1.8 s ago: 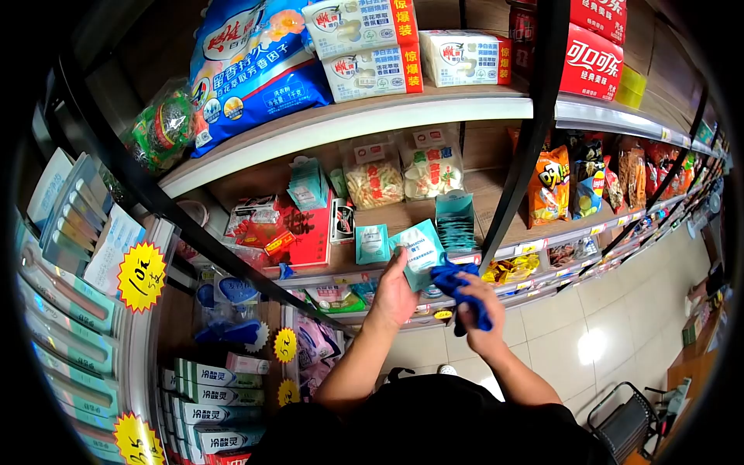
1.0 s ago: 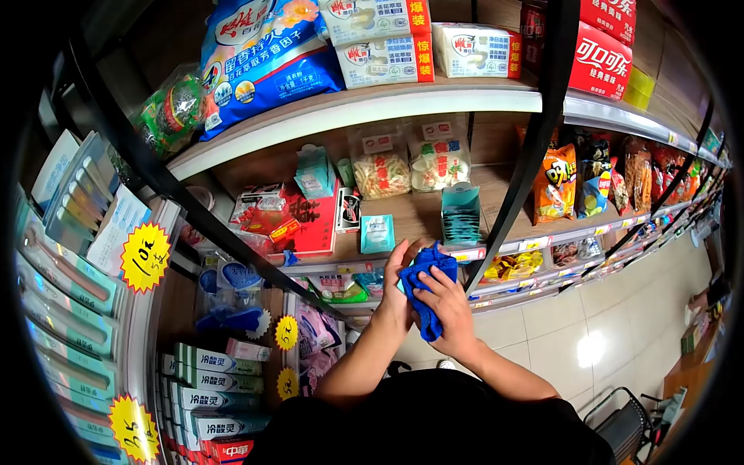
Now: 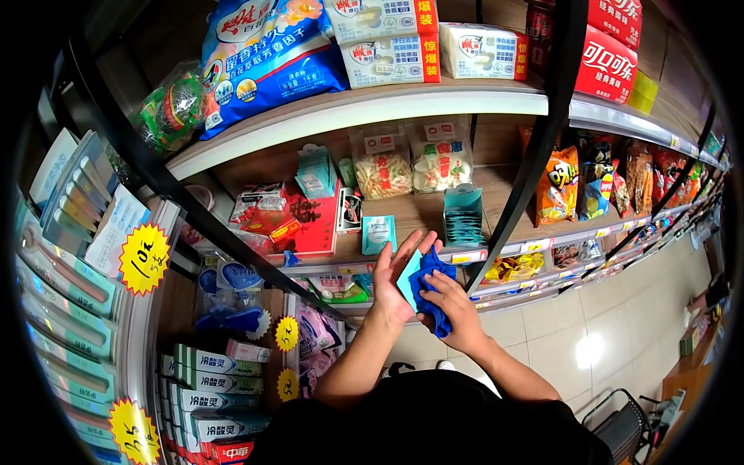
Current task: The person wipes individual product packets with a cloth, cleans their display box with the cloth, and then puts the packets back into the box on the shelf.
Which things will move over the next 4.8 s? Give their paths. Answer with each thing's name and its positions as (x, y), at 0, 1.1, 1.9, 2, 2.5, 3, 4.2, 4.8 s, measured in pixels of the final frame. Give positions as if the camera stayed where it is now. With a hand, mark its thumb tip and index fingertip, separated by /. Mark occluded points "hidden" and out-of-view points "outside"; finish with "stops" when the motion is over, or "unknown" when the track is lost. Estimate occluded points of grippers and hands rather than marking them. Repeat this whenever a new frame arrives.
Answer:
blue cloth: (431, 288) (459, 287) (454, 297) (458, 298) (490, 299) (510, 278) (476, 268) (497, 287)
teal product packet: (412, 278) (390, 233) (380, 231) (378, 230) (386, 236) stops
teal product packet: hidden hidden hidden hidden hidden (473, 264) (465, 266) (487, 278)
left hand: (389, 243)/(421, 232) (379, 223)/(369, 208) (393, 251)/(389, 231) (402, 247)/(396, 227) (461, 245)/(458, 241) (450, 244)/(461, 240) (447, 257)/(470, 251) (475, 269)/(483, 255)
right hand: (423, 321)/(421, 296) (460, 279)/(462, 275) (459, 290)/(462, 287) (463, 292)/(465, 289) (494, 289)/(494, 286) (496, 291)/(512, 264) (474, 299)/(469, 274) (488, 302)/(487, 281)

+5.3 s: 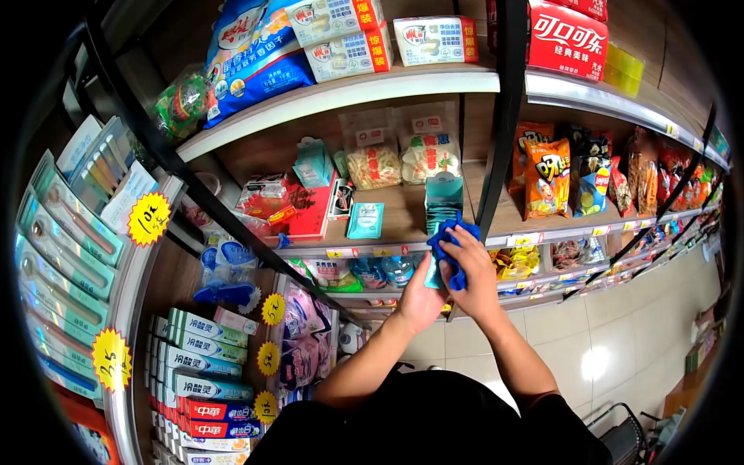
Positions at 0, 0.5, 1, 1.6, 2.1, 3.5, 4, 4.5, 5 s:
blue cloth: (451, 246) (450, 246) (442, 291) (441, 293) (457, 295) (446, 258) (461, 259) (476, 272) (450, 275)
teal product packet: (434, 267) (434, 255) (360, 206) (369, 214) stops
teal product packet: hidden hidden hidden hidden hidden (448, 239) (447, 237) (458, 254) (455, 242)
left hand: (425, 252)/(449, 242) (415, 249)/(439, 238) (367, 206)/(358, 195) (385, 225)/(369, 207) (434, 236)/(436, 230) (410, 236)/(448, 232) (425, 235)/(449, 227) (445, 244)/(448, 234) (427, 247)/(461, 247)
right hand: (444, 267)/(442, 244) (443, 264)/(441, 243) (434, 294)/(435, 280) (435, 296)/(435, 284) (451, 297)/(452, 286) (444, 288)/(434, 263) (454, 291)/(448, 264) (471, 282)/(467, 263) (446, 307)/(435, 277)

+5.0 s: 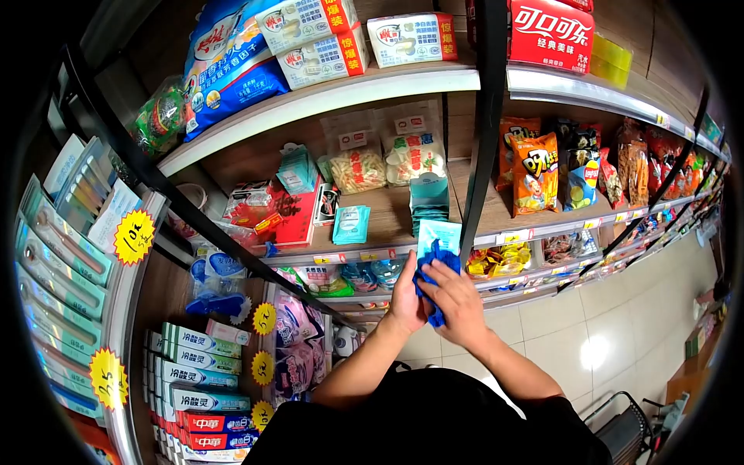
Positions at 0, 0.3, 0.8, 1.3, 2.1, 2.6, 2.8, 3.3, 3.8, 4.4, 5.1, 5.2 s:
blue cloth: (437, 279) (434, 266) (429, 273) (431, 296) (449, 294) (460, 291) (473, 279) (433, 288) (431, 284) (441, 285) (451, 264) (447, 265)
teal product packet: (438, 248) (434, 243) (419, 244) (348, 214) (349, 224) stops
teal product packet: hidden hidden hidden hidden hidden (420, 235) (421, 253) (428, 254) (428, 250) (421, 250) (439, 247) (437, 246)
left hand: (412, 252)/(447, 250) (398, 254)/(441, 247) (401, 249)/(431, 245) (358, 214)/(344, 203) (419, 242)/(423, 238) (409, 218)/(405, 214) (399, 233)/(420, 228) (400, 240)/(431, 223) (396, 233)/(428, 217) (404, 239)/(433, 232) (413, 248)/(444, 243) (414, 252)/(445, 247)
right hand: (434, 311)/(422, 283) (434, 300)/(421, 272) (430, 301)/(420, 278) (427, 305)/(425, 291) (446, 299)/(446, 287) (457, 290)/(457, 280) (471, 280)/(471, 271) (426, 317)/(418, 295) (429, 317)/(416, 293) (444, 313)/(433, 293) (446, 287)/(440, 265) (439, 295)/(434, 269)

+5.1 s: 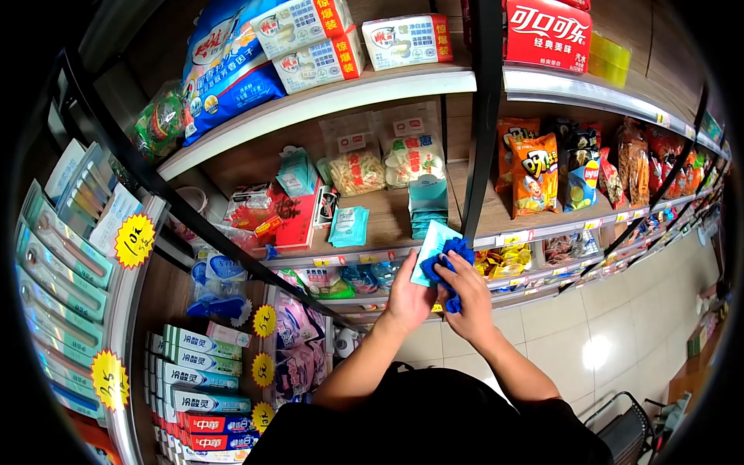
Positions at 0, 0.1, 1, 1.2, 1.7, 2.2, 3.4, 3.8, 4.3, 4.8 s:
blue cloth: (449, 266) (445, 268) (448, 247) (436, 274) (440, 301) (438, 303) (464, 284) (478, 268) (469, 261) (442, 282)
teal product packet: (435, 250) (434, 249) (426, 254) (422, 251) (341, 219) (353, 219) (346, 226) stops
teal product packet: hidden hidden hidden hidden hidden hidden (418, 235) (430, 242) (432, 254) (431, 251)
left hand: (411, 250)/(442, 245) (412, 254)/(443, 249) (404, 257)/(437, 242) (395, 255)/(433, 247) (352, 220)/(340, 204) (361, 224)/(344, 206) (403, 220)/(414, 214) (395, 232)/(429, 221) (399, 239)/(441, 232) (401, 242)/(444, 235)
right hand: (444, 290)/(437, 268) (437, 298)/(431, 272) (445, 284)/(436, 248) (436, 312)/(421, 282) (438, 311)/(432, 296) (436, 313)/(431, 297) (484, 274)/(463, 264) (468, 278)/(481, 243) (465, 280)/(477, 242) (438, 316)/(423, 283)

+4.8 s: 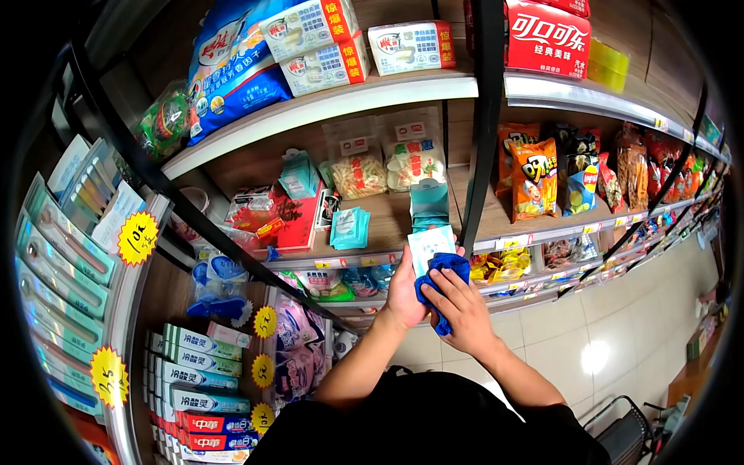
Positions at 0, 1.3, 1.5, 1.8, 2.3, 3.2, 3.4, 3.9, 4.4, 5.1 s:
blue cloth: (443, 284) (448, 275) (447, 288) (490, 281) (473, 288) (445, 294) (455, 265) (449, 278) (435, 295) (442, 313)
teal product packet: (432, 253) (435, 255) (437, 250) (440, 249) (455, 273) (451, 258) (447, 285) (439, 257) (416, 261) (334, 221)
left hand: (402, 244)/(445, 237) (402, 243)/(441, 229) (416, 248)/(443, 234) (414, 244)/(429, 233) (449, 259)/(450, 249) (412, 253)/(453, 247) (421, 255)/(455, 252) (408, 248)/(446, 237) (395, 249)/(435, 241) (353, 217)/(336, 203)
right hand: (439, 317)/(424, 285) (443, 311)/(433, 278) (443, 318)/(434, 291) (493, 289)/(490, 265) (473, 292)/(467, 270) (442, 319)/(435, 292) (451, 287)/(447, 260) (448, 297)/(446, 275) (434, 316)/(430, 293) (439, 311)/(435, 302)

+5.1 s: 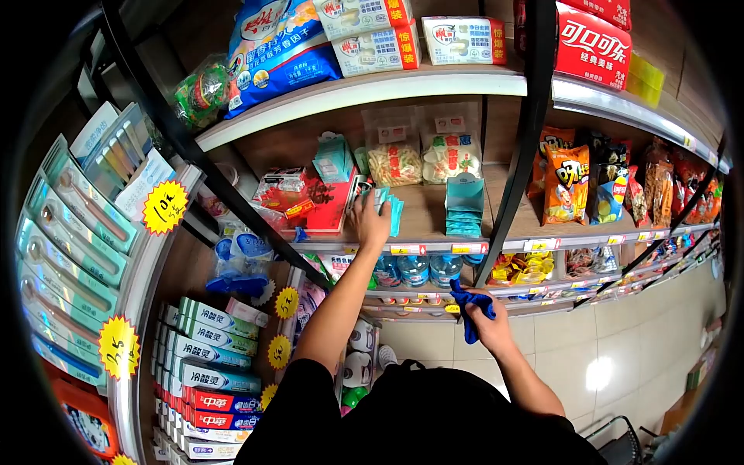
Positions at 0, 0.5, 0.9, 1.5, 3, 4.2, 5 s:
blue cloth: (470, 308) (471, 308) (476, 305) (501, 301) (470, 275) (436, 289) (447, 274)
teal product packet: hidden hidden hidden hidden (471, 253) (407, 247) (453, 237)
left hand: (387, 204)/(371, 189) (400, 215)/(385, 196) (405, 211)/(391, 193) (463, 224)/(460, 220) (446, 241)/(484, 235) (396, 234)/(428, 228) (424, 230)/(464, 232)
right hand: (467, 305)/(464, 296) (466, 307)/(465, 297) (472, 302)/(471, 292) (499, 298)/(496, 288) (467, 297)/(464, 273) (436, 297)/(434, 278) (440, 297)/(440, 265)

